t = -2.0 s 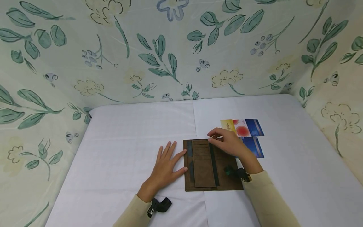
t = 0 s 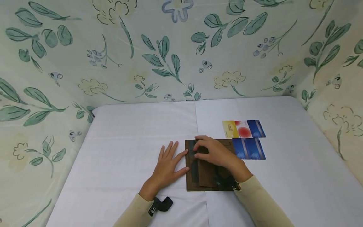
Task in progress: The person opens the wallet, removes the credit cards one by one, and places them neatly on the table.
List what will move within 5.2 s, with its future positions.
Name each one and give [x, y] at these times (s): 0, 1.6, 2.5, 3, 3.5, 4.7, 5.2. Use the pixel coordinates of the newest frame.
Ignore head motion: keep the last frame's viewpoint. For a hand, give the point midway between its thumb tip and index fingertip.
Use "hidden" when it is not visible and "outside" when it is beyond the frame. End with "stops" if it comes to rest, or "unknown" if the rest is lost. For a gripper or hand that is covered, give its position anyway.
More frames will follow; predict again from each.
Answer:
right hand: [198, 154] [232, 150] [232, 153] [232, 152] [222, 148] [203, 141] [204, 140]

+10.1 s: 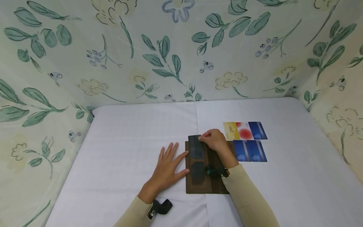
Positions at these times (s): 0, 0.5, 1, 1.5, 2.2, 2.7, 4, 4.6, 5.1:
glossy black card: [196, 145] [196, 141] [197, 141] [196, 140] [196, 138] [196, 136] [210, 126] [216, 131] [218, 131]
right hand: [204, 139] [206, 136] [206, 137] [205, 136] [205, 135] [205, 134] [220, 127] [227, 130] [229, 130]

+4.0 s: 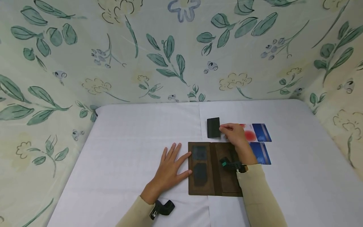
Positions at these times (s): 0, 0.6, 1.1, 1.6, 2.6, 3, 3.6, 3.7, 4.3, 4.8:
glossy black card: [213, 127] [219, 132] stops
right hand: [224, 128] [231, 131] [233, 132] [233, 132] [222, 135] [212, 140] [209, 146] stops

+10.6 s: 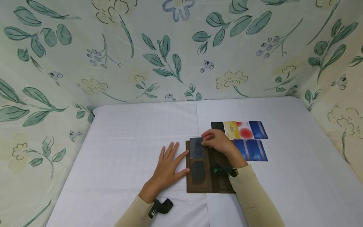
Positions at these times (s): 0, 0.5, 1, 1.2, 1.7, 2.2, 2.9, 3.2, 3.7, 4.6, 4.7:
glossy black card: [197, 148] [197, 146] [198, 144] [197, 144] [197, 142] [197, 142] [197, 140] [198, 139] [197, 138] [200, 130] [202, 129]
right hand: [205, 140] [205, 139] [206, 139] [206, 139] [207, 137] [207, 138] [207, 139] [207, 138] [206, 138] [210, 133] [212, 131]

